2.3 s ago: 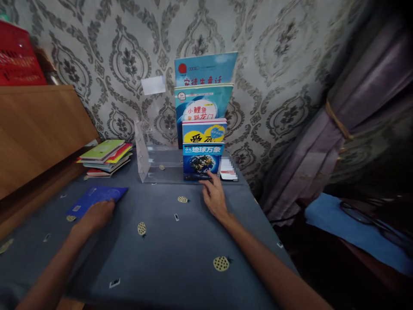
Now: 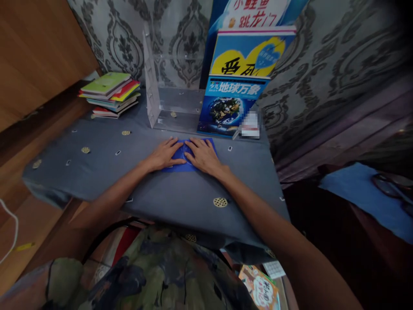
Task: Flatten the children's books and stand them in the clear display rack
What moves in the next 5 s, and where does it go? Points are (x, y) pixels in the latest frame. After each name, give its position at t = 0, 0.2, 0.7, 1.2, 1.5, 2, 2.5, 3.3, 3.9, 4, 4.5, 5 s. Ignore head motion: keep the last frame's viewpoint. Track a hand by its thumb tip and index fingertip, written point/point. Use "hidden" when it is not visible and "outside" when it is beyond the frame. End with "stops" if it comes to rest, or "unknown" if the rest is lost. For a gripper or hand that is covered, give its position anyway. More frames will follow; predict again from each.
thin blue booklet with white lettering: (185, 156) (187, 158) (194, 162) (195, 162) (195, 162) (193, 162) (194, 164) (194, 159) (206, 148) (205, 141) (209, 166) (203, 167)
left hand: (185, 160)/(182, 143) (189, 163)/(189, 145) (195, 165)/(195, 149) (194, 165)/(186, 146) (193, 165)/(185, 146) (192, 165)/(185, 146) (178, 152)/(184, 147) (182, 177)/(189, 159) (184, 155)/(185, 160) (186, 149)/(184, 156) (186, 156)/(185, 155) (193, 154)/(195, 148)
right hand: (185, 152)/(184, 142) (189, 156)/(189, 146) (198, 158)/(199, 148) (207, 161)/(210, 151) (209, 164)/(211, 154) (214, 185)/(210, 177) (168, 190)/(165, 180) (211, 161)/(208, 153) (261, 130)/(231, 135) (273, 128)/(236, 133) (228, 149)/(223, 145) (221, 154)/(216, 152)

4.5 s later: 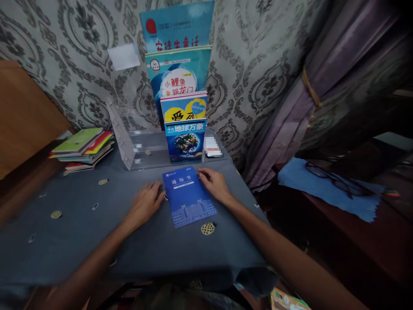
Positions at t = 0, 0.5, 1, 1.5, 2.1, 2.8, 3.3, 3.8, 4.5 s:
left hand: (164, 192)/(163, 191) (171, 187)/(172, 180) (169, 187)/(173, 178) (171, 187)/(172, 181) (190, 200)/(200, 194) (184, 206)/(195, 203) (158, 179)/(165, 167) stops
right hand: (199, 175)/(195, 172) (195, 181)/(191, 180) (173, 185)/(164, 174) (194, 177)/(187, 171) (195, 176)/(186, 171) (194, 178)/(186, 171) (185, 181)/(177, 175) (170, 194)/(159, 194) (186, 242)/(170, 235)

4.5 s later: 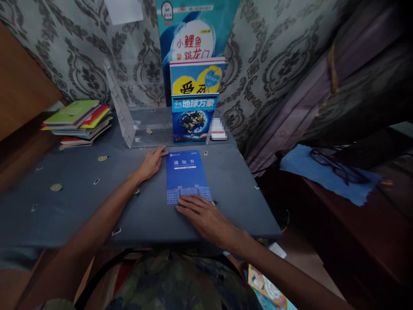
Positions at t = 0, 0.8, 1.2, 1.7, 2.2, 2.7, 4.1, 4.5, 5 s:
thin blue booklet with white lettering: (187, 176) (185, 178) (187, 175) (190, 154) (195, 116) (194, 121) stops
left hand: (161, 158)/(168, 146) (177, 162)/(171, 152) (176, 151)/(169, 152) (174, 152)/(174, 151) (174, 112)/(175, 115) (174, 123)/(176, 125) (173, 125)/(174, 126) stops
right hand: (189, 216)/(173, 210) (189, 189)/(186, 178) (197, 178)/(200, 157) (206, 153)/(208, 153) (217, 115)/(212, 115) (213, 123)/(209, 124) (212, 125)/(209, 122) (211, 125)/(210, 122) (213, 127)/(212, 123)

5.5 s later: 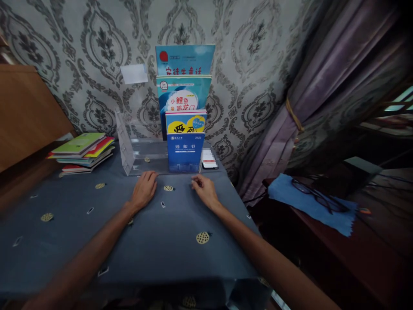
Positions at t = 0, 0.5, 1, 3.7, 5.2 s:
left hand: (155, 180)/(160, 176) (122, 180)/(125, 178) (89, 157)/(77, 148) (67, 149)/(71, 146) unknown
right hand: (192, 182)/(188, 180) (172, 197)/(167, 195) (168, 199)/(164, 198) stops

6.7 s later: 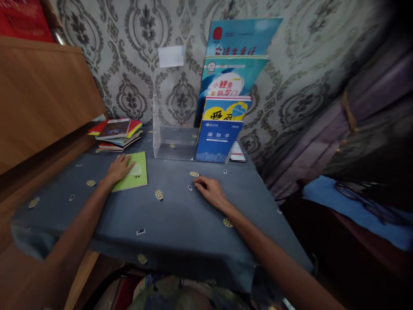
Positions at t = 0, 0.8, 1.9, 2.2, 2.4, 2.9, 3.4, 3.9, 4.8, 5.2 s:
thin lime green book: (130, 171) (139, 181) (159, 192) stops
left hand: (133, 162)/(130, 157) (143, 176)/(140, 167) (164, 188)/(162, 175) stops
right hand: (196, 185)/(191, 184) (195, 185)/(190, 183) (188, 193)/(184, 189) stops

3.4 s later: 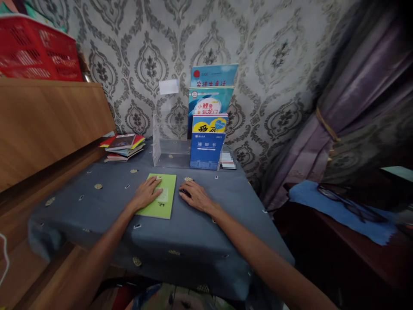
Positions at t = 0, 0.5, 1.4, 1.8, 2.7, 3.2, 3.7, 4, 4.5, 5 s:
thin lime green book: (157, 195) (158, 195) (157, 195) (158, 194) (157, 194) (175, 208) stops
left hand: (161, 189)/(161, 180) (161, 189)/(161, 180) (161, 189)/(161, 179) (161, 189)/(161, 179) (161, 189)/(161, 180) (179, 202)/(177, 188) (180, 202)/(176, 187) (180, 196)/(177, 186) (181, 192)/(186, 186) (191, 192)/(194, 185)
right hand: (181, 193)/(178, 191) (180, 193)/(179, 192) (180, 194)/(179, 192) (181, 194)/(179, 193) (180, 194)/(177, 189) (182, 194)/(177, 189) (191, 188)/(189, 190) (194, 188)/(193, 189) (197, 185)/(192, 182) (197, 183)/(193, 180)

